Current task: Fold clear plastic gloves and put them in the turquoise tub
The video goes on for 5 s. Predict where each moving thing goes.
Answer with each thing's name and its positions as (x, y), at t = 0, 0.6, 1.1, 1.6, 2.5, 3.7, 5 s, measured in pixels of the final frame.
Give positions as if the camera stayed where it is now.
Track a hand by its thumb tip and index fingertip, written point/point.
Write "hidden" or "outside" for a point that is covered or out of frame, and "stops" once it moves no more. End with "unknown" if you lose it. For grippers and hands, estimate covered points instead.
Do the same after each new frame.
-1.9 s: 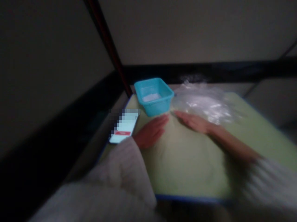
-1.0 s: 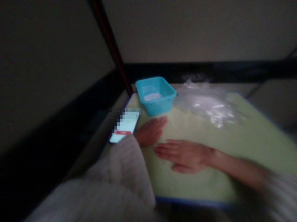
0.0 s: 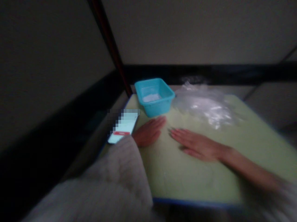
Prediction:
clear plastic glove: (180, 146) (180, 145) (181, 145) (184, 146) (186, 147) (185, 146) (185, 145)
left hand: (160, 132)/(166, 122) (154, 140)/(151, 138) (164, 136)/(158, 137) (173, 133)/(167, 136) (179, 146)/(185, 135) (193, 202)/(203, 166) outside/(211, 184)
right hand: (184, 153)/(172, 135) (188, 165)/(177, 156) (190, 157)/(181, 150) (189, 157)/(182, 151) (191, 145)/(183, 139) (191, 144)/(183, 140) (201, 132)/(196, 130)

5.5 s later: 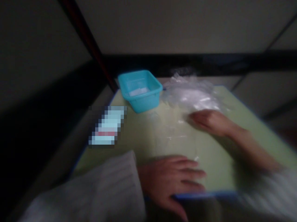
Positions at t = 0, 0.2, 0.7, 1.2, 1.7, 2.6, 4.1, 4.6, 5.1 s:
left hand: outside/(204, 191) outside/(206, 193) (176, 152)/(178, 144) (171, 139)/(172, 139) (172, 139)/(172, 140) (172, 140)/(172, 142) (173, 142)/(172, 143) (170, 140)/(175, 128) (171, 143)/(175, 132)
right hand: (194, 123)/(190, 121) (200, 118)/(197, 118) (199, 119)/(200, 122) (198, 118)/(199, 121) (200, 117)/(199, 119) (192, 136)/(195, 138) (186, 123)/(182, 124) (188, 131)/(185, 131) (188, 119)/(187, 120)

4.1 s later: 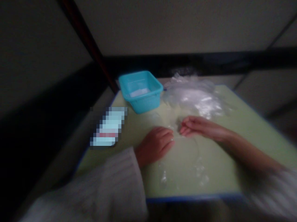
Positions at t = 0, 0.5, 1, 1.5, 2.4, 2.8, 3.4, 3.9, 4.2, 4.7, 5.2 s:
left hand: (174, 142)/(173, 143) (172, 141)/(177, 129) (172, 144)/(176, 132) (172, 144)/(176, 132) (160, 132)/(162, 120) (159, 131)/(161, 119) (162, 133)/(165, 121) (168, 142)/(174, 126) (171, 149)/(175, 132) (173, 151)/(175, 132) (168, 142)/(170, 125)
right hand: (187, 123)/(184, 124) (190, 131)/(186, 131) (189, 119)/(188, 120) (192, 114)/(192, 112) (183, 143)/(172, 125) unknown

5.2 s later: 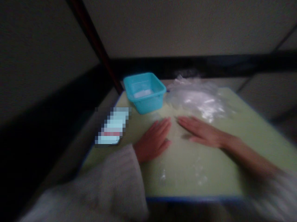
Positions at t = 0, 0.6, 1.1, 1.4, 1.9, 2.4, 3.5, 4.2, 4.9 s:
left hand: (170, 143)/(172, 126) (169, 143)/(172, 128) (169, 142)/(174, 129) (170, 143)/(176, 130) (170, 142)/(176, 130) (170, 143)/(175, 130) (170, 143)/(175, 129) (164, 126)/(173, 129) (163, 128)/(173, 131)
right hand: (189, 142)/(179, 122) (187, 146)/(176, 124) (192, 131)/(183, 115) (188, 134)/(181, 116) (187, 131)/(184, 112) (186, 129)/(182, 111) (195, 144)/(185, 116) (189, 128)/(186, 133) (190, 173)/(192, 170)

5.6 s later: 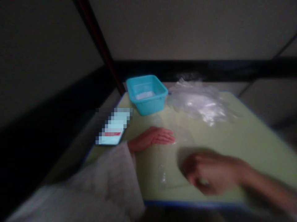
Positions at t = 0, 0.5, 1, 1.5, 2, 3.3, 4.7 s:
clear plastic glove: (179, 146) (178, 139) (178, 132) (176, 129) (177, 127) stops
left hand: (164, 130)/(173, 135) (163, 127)/(173, 137) (170, 134)/(174, 138) (168, 129)/(173, 133) (167, 127)/(173, 131) (162, 121)/(163, 128) (175, 154)/(178, 132)
right hand: (202, 186)/(202, 193) (198, 156)/(199, 156) (202, 132)/(196, 131) (195, 139)/(198, 142) (192, 129)/(196, 134) (189, 128)/(189, 121) (190, 131)/(190, 122)

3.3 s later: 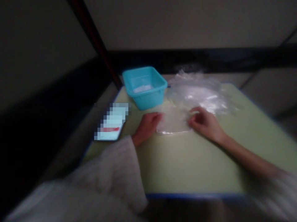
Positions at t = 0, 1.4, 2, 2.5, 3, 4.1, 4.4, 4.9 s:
clear plastic glove: (175, 120) (174, 120) (174, 121) (175, 122) (179, 129) (182, 136) stops
left hand: (162, 115)/(163, 123) (176, 147)/(178, 126) unknown
right hand: (190, 122)/(189, 114) (190, 125)/(190, 116) (190, 127)/(190, 117) (196, 121)/(196, 115) (198, 121)/(195, 116) (187, 145)/(178, 127) (187, 143)/(178, 125) (187, 142)/(178, 124)

